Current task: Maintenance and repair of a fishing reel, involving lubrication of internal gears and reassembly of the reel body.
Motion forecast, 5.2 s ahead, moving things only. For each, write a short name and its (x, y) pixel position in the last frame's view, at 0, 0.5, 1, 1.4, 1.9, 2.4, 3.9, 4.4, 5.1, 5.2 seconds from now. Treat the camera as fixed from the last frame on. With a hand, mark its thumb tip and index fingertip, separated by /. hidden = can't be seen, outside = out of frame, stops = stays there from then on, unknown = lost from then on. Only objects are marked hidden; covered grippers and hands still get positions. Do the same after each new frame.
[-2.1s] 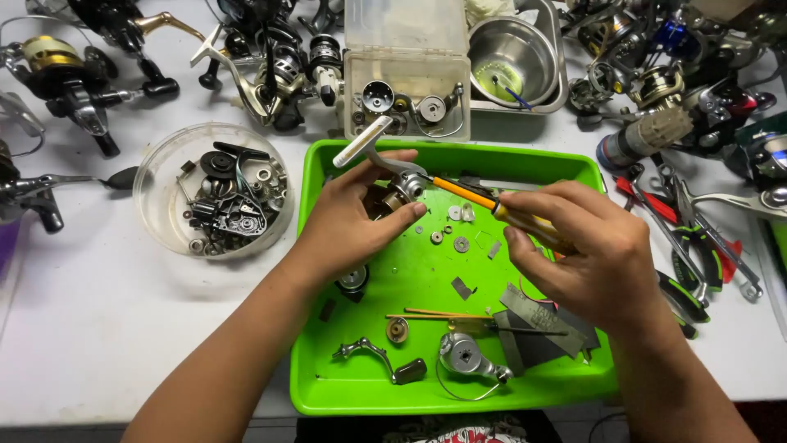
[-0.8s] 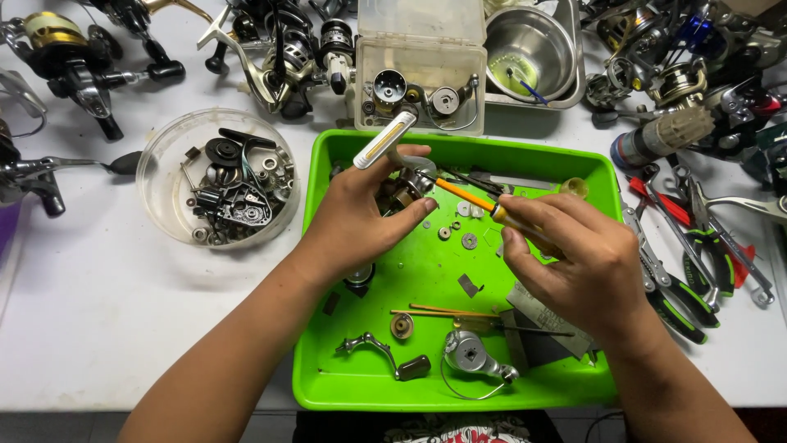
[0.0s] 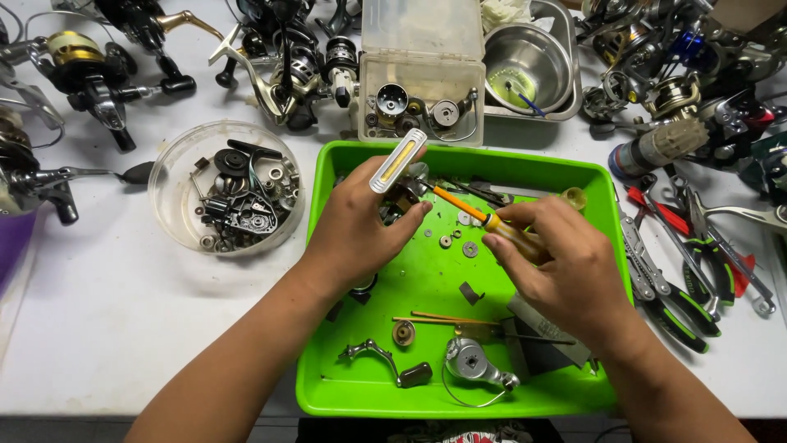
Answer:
silver fishing reel body: (408, 182) (409, 181) (411, 181) (412, 183) (412, 183) (411, 184) (411, 187) (411, 192) (416, 199) (417, 200)
left hand: (427, 207)/(423, 147) (425, 205)/(422, 147) (425, 204)/(421, 148) (426, 205)/(421, 157) (426, 207)/(424, 159) (427, 206)/(418, 160) (424, 205)/(416, 167) (423, 207)/(417, 158) (422, 205)/(431, 148) (422, 206)/(432, 147)
right hand: (487, 240)/(501, 221) (483, 246)/(505, 205) (496, 229)/(496, 211) (483, 245)/(498, 201) (495, 237)/(501, 219) (490, 243)/(508, 217) (491, 239)/(500, 218) (489, 239)/(492, 221) (482, 247)/(481, 209) (482, 246)/(471, 217)

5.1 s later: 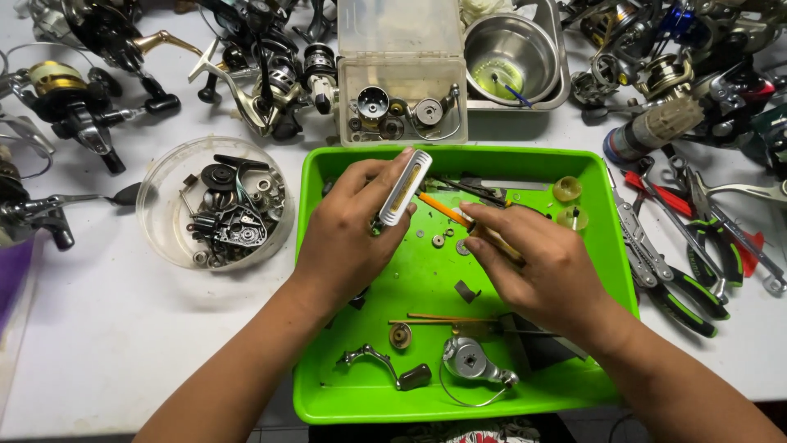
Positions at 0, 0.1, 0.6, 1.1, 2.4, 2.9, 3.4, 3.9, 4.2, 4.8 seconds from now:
silver fishing reel body: (397, 201) (399, 202) (381, 177) (360, 155) (392, 173) (396, 174) (397, 174) (393, 170) stops
yellow screwdriver with orange shaft: (477, 228) (473, 228) (497, 211) (466, 204) (471, 204) (461, 211) (465, 197) (463, 207) (479, 189) (508, 185)
left hand: (405, 207)/(408, 149) (405, 207)/(408, 147) (409, 202)/(393, 139) (373, 170)/(357, 132) (391, 196)/(394, 138) (395, 197)/(399, 140) (400, 198)/(407, 162) (400, 189)/(409, 168) (391, 182)/(403, 169) (396, 198)/(400, 175)
right hand: (467, 246)/(462, 207) (467, 244)/(455, 215) (496, 220)/(479, 201) (460, 213)/(460, 212) (427, 197)/(423, 193) (419, 201)/(419, 200) (418, 200)/(417, 196) (416, 200)/(417, 198) (435, 190)/(426, 183) (464, 188)/(459, 179)

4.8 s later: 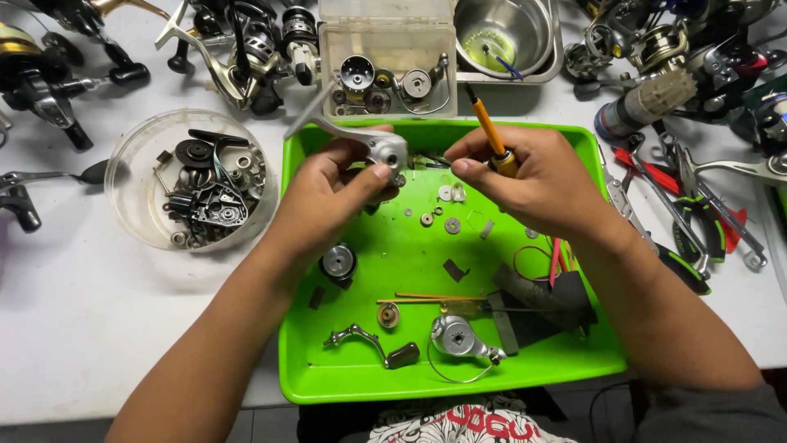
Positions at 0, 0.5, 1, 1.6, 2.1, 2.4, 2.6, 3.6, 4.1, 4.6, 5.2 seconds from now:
silver fishing reel body: (380, 148) (459, 224) (486, 239) (394, 142) (373, 150) (376, 159) (378, 161) stops
yellow screwdriver with orange shaft: (503, 160) (512, 156) (659, 162) (576, 193) (487, 204) (470, 208) (469, 210) (480, 207) (508, 179) (493, 131) (467, 162)
left hand: (386, 175)/(390, 150) (412, 212)/(433, 183) (453, 243)/(464, 229) (382, 160)/(410, 122) (368, 163)/(383, 123) (369, 169)/(390, 129) (372, 173)/(392, 133) (373, 173)/(395, 138) (371, 174)/(395, 140) (372, 169)/(394, 137) (376, 173)/(398, 145)
right hand: (457, 164)/(452, 154) (475, 160)/(465, 150) (588, 148)/(591, 137) (527, 192)/(523, 188) (490, 215)/(492, 213) (470, 213)/(479, 210) (474, 216)/(480, 212) (474, 212)/(487, 212) (481, 199)/(484, 200) (446, 160)/(447, 155) (423, 177)/(418, 172)

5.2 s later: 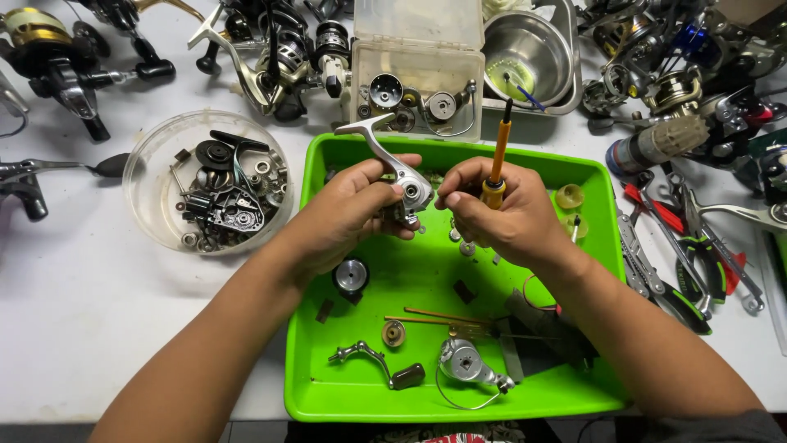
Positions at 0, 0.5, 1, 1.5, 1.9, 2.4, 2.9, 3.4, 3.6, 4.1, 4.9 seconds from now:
yellow screwdriver with orange shaft: (493, 190) (466, 212) (464, 223) (468, 220) (470, 219) (463, 233) (467, 238) (535, 178) (574, 128) (697, 54) (701, 51)
left hand: (401, 192)/(422, 165) (404, 192)/(425, 168) (404, 186)/(423, 167) (404, 183)/(423, 172) (398, 181)/(422, 176) (406, 190)/(419, 175) (412, 195)/(416, 168) (408, 194)/(417, 166) (406, 191)/(412, 165) (402, 188)/(410, 154) (420, 217)/(411, 157)
right hand: (448, 201)/(444, 195) (421, 212)/(414, 208) (419, 208)/(414, 209) (423, 205)/(422, 205) (426, 203)/(421, 205) (424, 209)/(420, 220) (433, 213)/(426, 226) (491, 169)/(474, 151) (555, 160)/(540, 83) (661, 88)/(692, 1) (772, 61)/(749, 24)

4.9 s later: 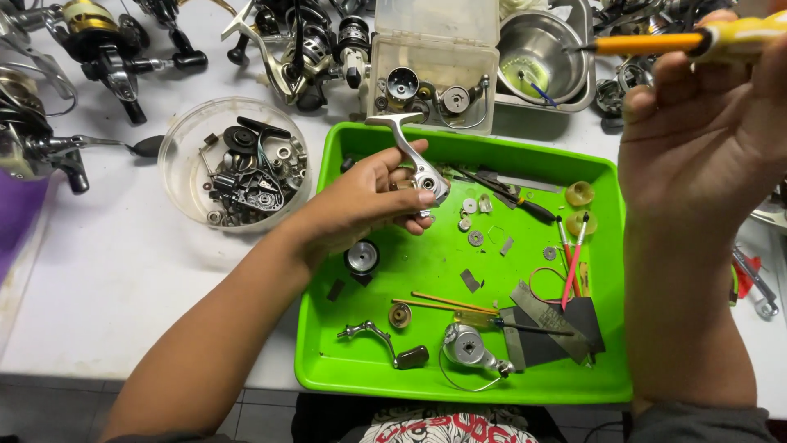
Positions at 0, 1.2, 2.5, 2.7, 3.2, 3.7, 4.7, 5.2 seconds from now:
yellow screwdriver with orange shaft: (713, 43) (490, 167) (477, 180) (471, 183) (476, 179) stops
left hand: (432, 201)/(426, 147) (437, 225)/(428, 137) (434, 224)/(428, 138) (434, 223)/(429, 137) (436, 226)/(428, 142) (425, 167)/(426, 151) (427, 175)/(422, 147) (424, 174)/(418, 142)
right hand: (782, 51)/(762, 17) (513, 170)/(595, 70) (484, 195)/(547, 115) (493, 198)/(531, 114) (485, 195)/(534, 127) (492, 201)/(538, 131) (530, 173)/(552, 102) (515, 194)/(533, 129)

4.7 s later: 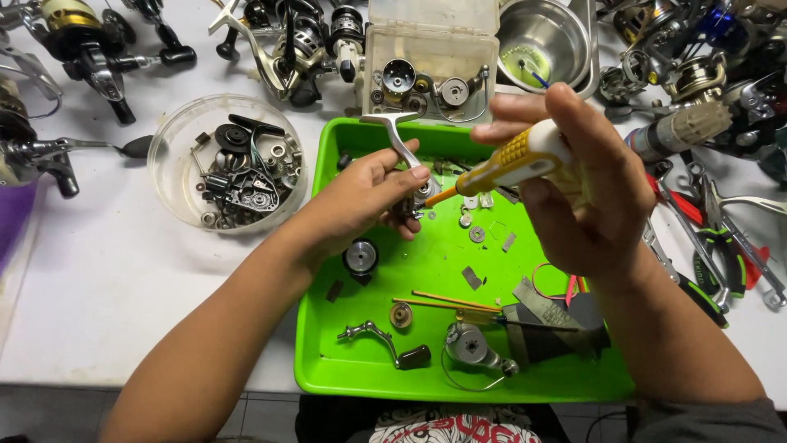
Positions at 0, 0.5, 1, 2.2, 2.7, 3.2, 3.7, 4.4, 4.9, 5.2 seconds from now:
silver fishing reel body: (417, 182) (416, 176) (416, 175) (415, 173) (414, 173) (414, 172) (413, 171) (408, 168) stops
yellow screwdriver with orange shaft: (481, 177) (477, 182) (478, 185) (477, 179) (480, 179) (472, 177) (475, 174) (473, 180) (469, 178) (515, 157)
left hand: (425, 174)/(420, 144) (423, 173)/(416, 139) (422, 172)/(416, 138) (421, 169)/(414, 139) (413, 165)/(415, 137) (414, 168)/(415, 136) (411, 167)/(412, 132) (407, 164)/(412, 131) (408, 160)/(408, 125) (409, 161)/(411, 124)
right hand: (534, 174)/(559, 99) (518, 196)/(538, 128) (503, 206)/(535, 159) (504, 192)/(535, 128) (484, 192)/(532, 137) (508, 188)/(534, 124) (487, 179)/(531, 117) (458, 192)/(520, 148) (468, 186)/(508, 137) (515, 159)/(637, 72)

